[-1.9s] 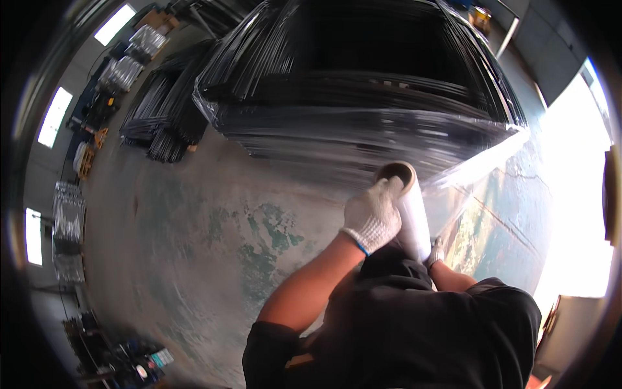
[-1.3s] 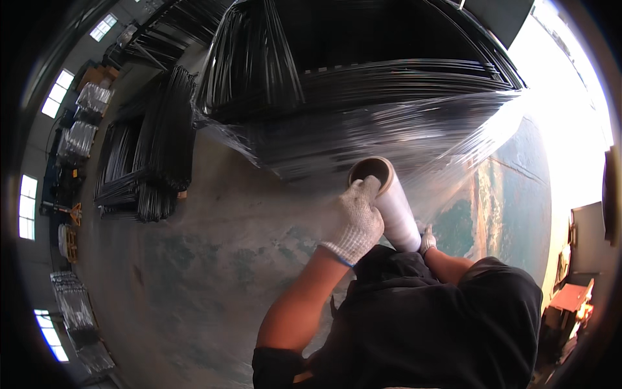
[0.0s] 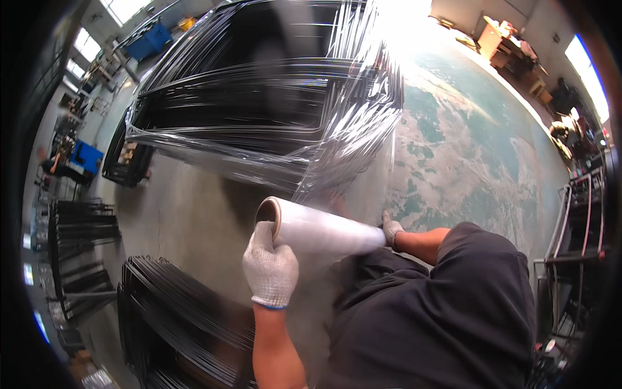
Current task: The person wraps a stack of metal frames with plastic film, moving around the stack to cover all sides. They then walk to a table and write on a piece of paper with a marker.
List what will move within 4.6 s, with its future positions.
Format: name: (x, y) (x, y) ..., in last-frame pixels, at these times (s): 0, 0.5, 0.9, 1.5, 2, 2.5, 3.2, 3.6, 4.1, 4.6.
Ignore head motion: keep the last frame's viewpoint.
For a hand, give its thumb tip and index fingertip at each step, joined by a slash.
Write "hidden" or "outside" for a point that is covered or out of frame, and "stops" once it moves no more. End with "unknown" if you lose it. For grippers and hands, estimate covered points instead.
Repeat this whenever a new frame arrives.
roll of clear plastic stretch film: (321, 230) (277, 221) (231, 210) (160, 180) (132, 146) (120, 132) stops
left hand: (274, 243)/(276, 224) (194, 222)/(198, 204) (160, 196)/(163, 181) (124, 152)/(126, 141) (123, 100)/(125, 96) stops
right hand: (381, 210)/(385, 224) (345, 240)/(338, 248) (293, 241)/(293, 249) (198, 223)/(198, 226) (144, 184)/(150, 188) (128, 179)/(138, 180) (187, 63)/(194, 59) (131, 150)/(137, 142) (161, 82)/(164, 79) (147, 145)/(149, 143)

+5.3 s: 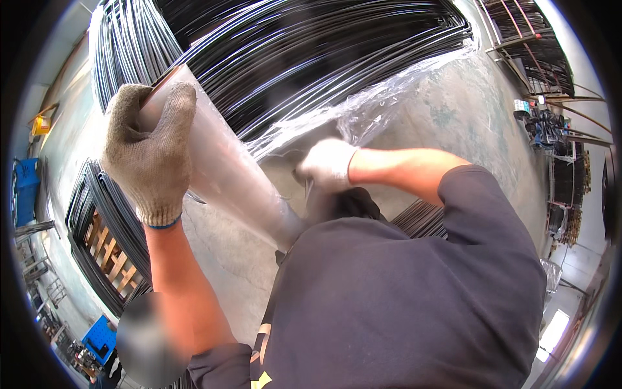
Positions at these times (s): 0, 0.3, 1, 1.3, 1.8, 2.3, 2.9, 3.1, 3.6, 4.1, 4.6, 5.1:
roll of clear plastic stretch film: (231, 173) (220, 173) (268, 176) (261, 176) (253, 208) (229, 302) (332, 338) (336, 301) (333, 259) (326, 247) (329, 237) (373, 203)
left hand: (183, 91)/(163, 95) (183, 87)/(160, 86) (216, 56)/(212, 51) (208, 61)/(206, 57) (172, 79)/(170, 82) outside outside (380, 338)/(376, 329) (387, 270)/(384, 262) (386, 244)/(387, 232) (390, 224)/(387, 211) (423, 176)/(417, 167)
right hand: (317, 188)/(315, 181) (319, 36)/(318, 24) (250, 9)/outside (262, 13)/(262, 2) (232, 98)/(226, 58) (194, 241)/(203, 246) (254, 264)/(265, 258) (256, 270)/(261, 255) (268, 269)/(265, 252) (264, 275)/(259, 259) (271, 275)/(262, 259) (329, 262)/(315, 251)

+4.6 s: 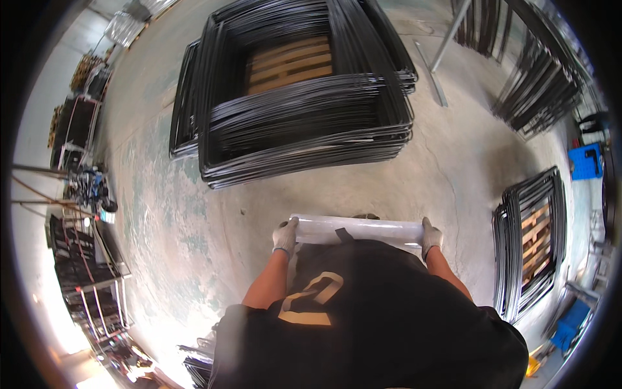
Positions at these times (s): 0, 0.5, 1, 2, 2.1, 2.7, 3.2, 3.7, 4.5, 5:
roll of clear plastic stretch film: (358, 230) (304, 239) (219, 232) (160, 214) (161, 213) (185, 200) (218, 197) stops
left hand: (295, 217)/(291, 221) (245, 242)/(247, 245) (176, 254)/(182, 256) (136, 224)/(138, 222) (137, 220)/(139, 216) (162, 198)/(165, 195) (197, 194)/(198, 189) (201, 190)/(204, 184) stops
right hand: (424, 217)/(422, 228) (368, 205)/(375, 214) (260, 183)/(273, 192) (189, 194)/(201, 199) (191, 195)/(202, 199) (209, 198)/(219, 202) (244, 198)/(251, 202) (228, 196)/(235, 192) (219, 191)/(223, 190) (215, 187)/(217, 188)

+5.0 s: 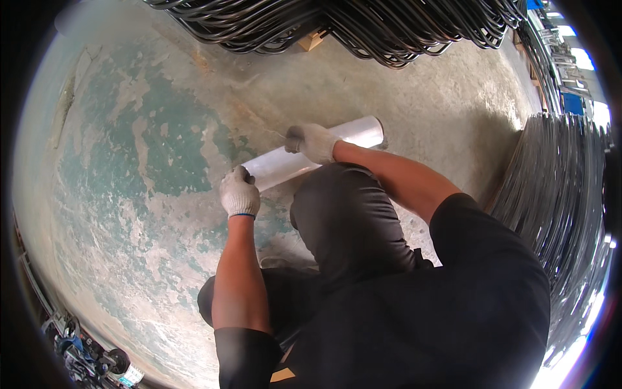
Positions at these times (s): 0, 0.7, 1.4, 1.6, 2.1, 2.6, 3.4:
roll of clear plastic stretch film: (306, 154) (311, 149) (287, 139) (279, 141) (288, 156) (291, 141) (297, 149)
left hand: (251, 179)/(247, 176) (254, 166)/(253, 164) (223, 147)/(222, 146) (217, 146)/(215, 145) (225, 162)/(223, 163) (218, 156)/(217, 157) (230, 163)/(227, 164)
right hand: (288, 143)/(290, 143) (301, 152)/(297, 138) (296, 125)/(298, 119) (303, 145)/(301, 132) (317, 146)/(314, 142) (311, 138)/(314, 131) (360, 144)/(349, 136)

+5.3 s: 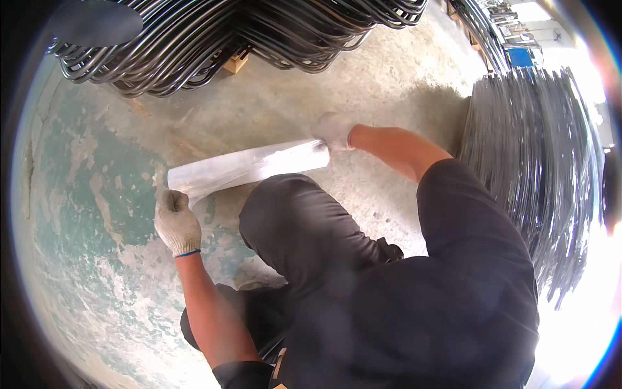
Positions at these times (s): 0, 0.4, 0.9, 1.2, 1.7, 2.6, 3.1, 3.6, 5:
roll of clear plastic stretch film: (249, 166) (243, 163) (222, 159) (155, 185) (242, 135) stops
left hand: (181, 195)/(179, 198) (168, 196)/(167, 196) (150, 228)/(138, 224) (133, 303)/(117, 283) (185, 169)/(188, 170) (282, 103)/(285, 84) (305, 80)/(313, 71) (301, 84)/(291, 84) (300, 134)/(305, 120)
right hand: (324, 149)/(323, 142) (305, 138)/(310, 133) (232, 193)/(215, 153) (178, 270)/(162, 249) (254, 70)/(249, 60) (301, 88)/(292, 82) (314, 77)/(313, 73) (310, 91)/(308, 67) (309, 153)/(311, 143)

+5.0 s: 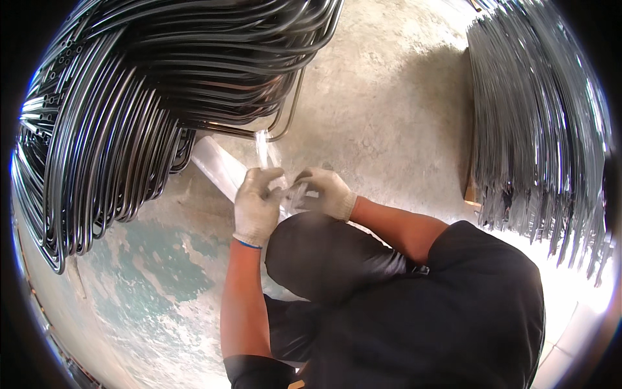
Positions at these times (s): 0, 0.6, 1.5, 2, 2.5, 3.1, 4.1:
roll of clear plastic stretch film: (238, 185) (238, 185) (238, 185) (238, 185) (238, 185) (243, 212) (265, 211)
left hand: (280, 189)/(281, 174) (261, 176)/(260, 165) (258, 171)/(259, 156) (253, 175)/(250, 171) (224, 238)/(221, 237) (193, 271)/(186, 268) (222, 257)/(218, 259)
right hand: (296, 203)/(295, 192) (267, 153)/(264, 149) (262, 160)/(257, 151) (299, 134)/(301, 130) (277, 218)/(278, 176) (274, 224)/(263, 211) (306, 172)/(315, 149)

